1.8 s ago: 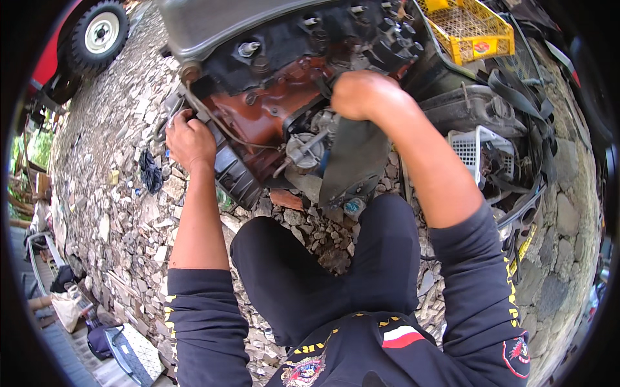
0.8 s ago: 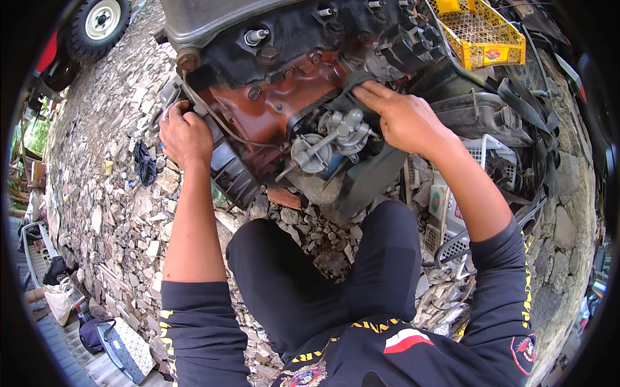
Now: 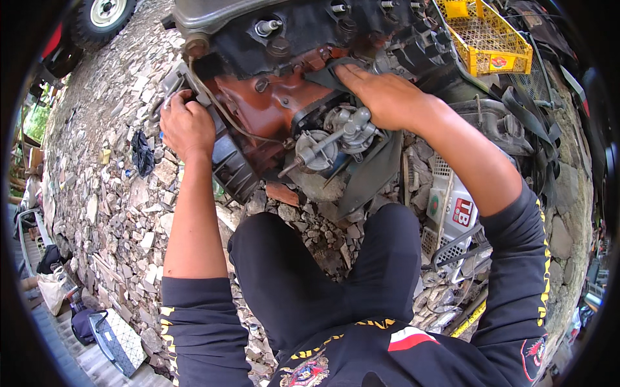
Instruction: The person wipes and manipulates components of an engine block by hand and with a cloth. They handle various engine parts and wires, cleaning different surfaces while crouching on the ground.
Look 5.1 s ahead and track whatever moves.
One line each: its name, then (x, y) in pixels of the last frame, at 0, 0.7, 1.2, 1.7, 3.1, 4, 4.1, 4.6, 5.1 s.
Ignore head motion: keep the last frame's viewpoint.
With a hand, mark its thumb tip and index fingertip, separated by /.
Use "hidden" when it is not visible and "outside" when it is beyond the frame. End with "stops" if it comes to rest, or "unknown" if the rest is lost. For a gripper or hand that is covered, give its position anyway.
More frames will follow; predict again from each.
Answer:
dark gray-green cloth: (378, 163) (374, 164) (381, 168) (377, 167) (385, 169) (395, 142) (391, 154) (397, 163) (388, 159)
left hand: (187, 103)/(187, 94) (190, 103)/(189, 93) (185, 104)/(186, 94) (184, 105)/(185, 95) (183, 103)/(183, 96) (177, 104)/(176, 94) (174, 105)/(174, 95) (169, 104)/(168, 95) (174, 104)/(174, 93)
right hand: (373, 98)/(340, 67) (382, 107)/(348, 80) (392, 117)/(357, 92) (382, 106)/(358, 72) (393, 118)/(366, 80) (413, 92)/(409, 90) (388, 91)/(390, 80) (397, 114)/(386, 102) (395, 133)/(387, 115)

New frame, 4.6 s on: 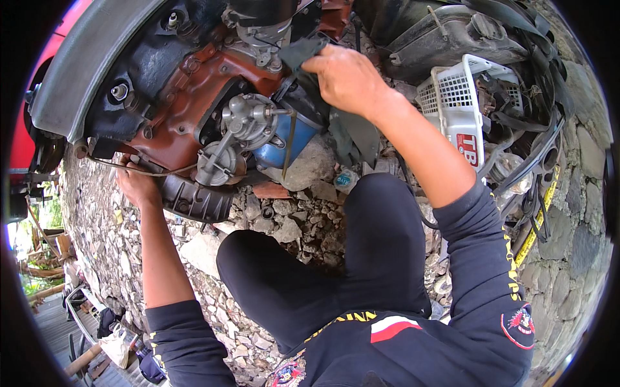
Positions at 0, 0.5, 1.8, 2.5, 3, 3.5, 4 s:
dark gray-green cloth: (349, 124) (335, 125) (345, 136) (318, 141) (305, 131) (313, 113) (313, 132)
right hand: (322, 70)/(305, 63) (329, 92)/(312, 77) (314, 97)/(287, 90) (279, 84)/(280, 87) (280, 84)/(280, 89) (302, 51)/(301, 53) (288, 83)/(291, 64)

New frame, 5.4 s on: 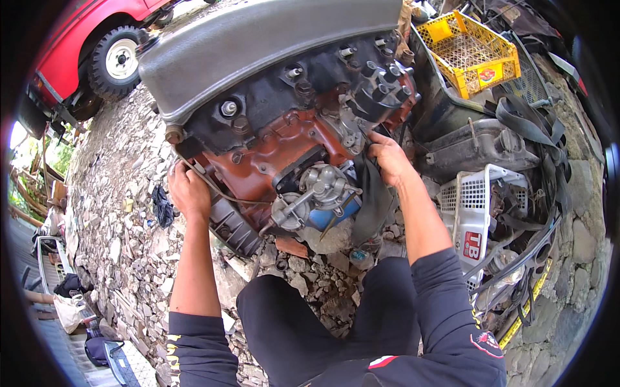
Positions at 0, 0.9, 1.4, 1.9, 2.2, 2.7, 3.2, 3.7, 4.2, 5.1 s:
dark gray-green cloth: (371, 189) (363, 203) (402, 149) (396, 151) (393, 155) (394, 145) (395, 138) (386, 142) (386, 144) (391, 168)
right hand: (367, 155)/(355, 130) (360, 167)/(360, 131) (412, 111)/(390, 72) (406, 116)/(391, 88) (404, 115)/(396, 82) (409, 116)/(389, 91) (376, 83)/(387, 65) (385, 74)/(392, 66) (380, 64)/(392, 61) (405, 124)/(392, 105)

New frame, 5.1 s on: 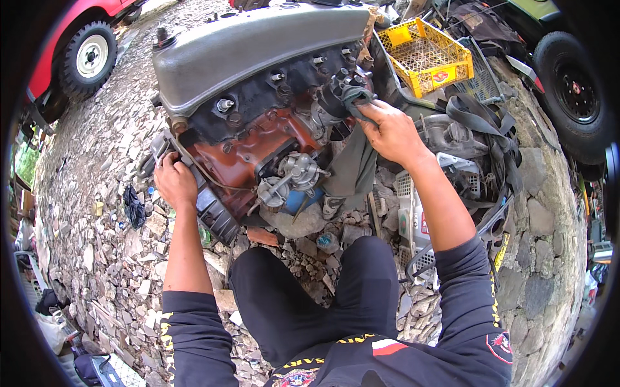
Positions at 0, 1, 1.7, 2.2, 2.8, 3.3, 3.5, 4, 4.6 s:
dark gray-green cloth: (355, 155) (351, 165) (345, 160) (341, 165) (361, 138) (348, 138) (348, 140) (352, 142) (353, 142)
right hand: (366, 120)/(356, 105) (356, 135)/(348, 120) (343, 126)/(350, 102) (346, 134)/(350, 110) (371, 77)/(377, 62) (333, 97)/(343, 62) (335, 97)/(341, 65) (333, 100)/(350, 63) (365, 102)/(350, 67)

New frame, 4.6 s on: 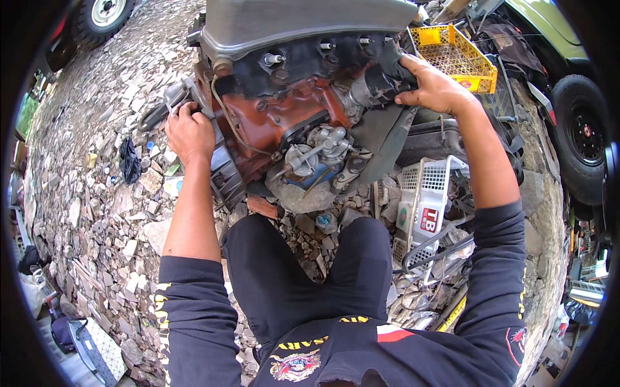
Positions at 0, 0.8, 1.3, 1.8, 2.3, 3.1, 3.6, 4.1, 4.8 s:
dark gray-green cloth: (384, 128) (384, 119) (398, 123) (381, 137) (381, 146) (376, 131) (373, 139) (382, 140) (383, 128)
right hand: (404, 92)/(396, 56) (397, 91)/(389, 53) (417, 77)/(414, 72) (400, 107)/(399, 76) (402, 121)/(401, 93) (397, 94)/(398, 90) (400, 85)/(407, 83) (402, 93)/(410, 88) (408, 80)/(406, 85)

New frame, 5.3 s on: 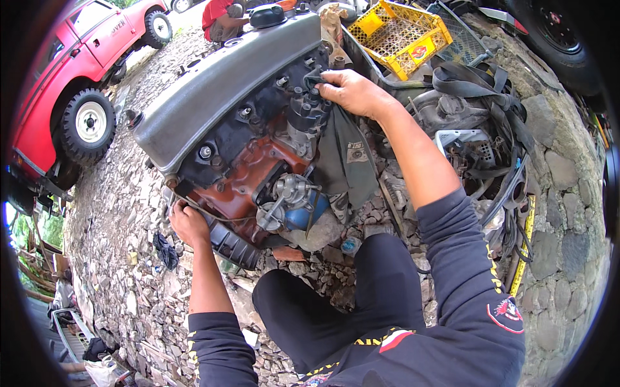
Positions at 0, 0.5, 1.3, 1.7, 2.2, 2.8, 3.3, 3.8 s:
dark gray-green cloth: (344, 145) (338, 140) (333, 155) (335, 152) (337, 157) (334, 157) (342, 147) (350, 142)
left hand: (185, 209)/(183, 202) (184, 208)/(183, 200) (188, 206)/(187, 199) (187, 205)/(187, 198) (186, 205)/(185, 199) (187, 206)/(187, 200) (186, 206)/(182, 198) (228, 220)/(210, 206)
right hand: (317, 89)/(316, 89) (299, 77)/(300, 73) (336, 88)/(310, 99) (338, 88)/(310, 94) (333, 93)/(309, 95) (341, 115)/(314, 100) (354, 90)/(343, 73) (358, 95)/(348, 78)

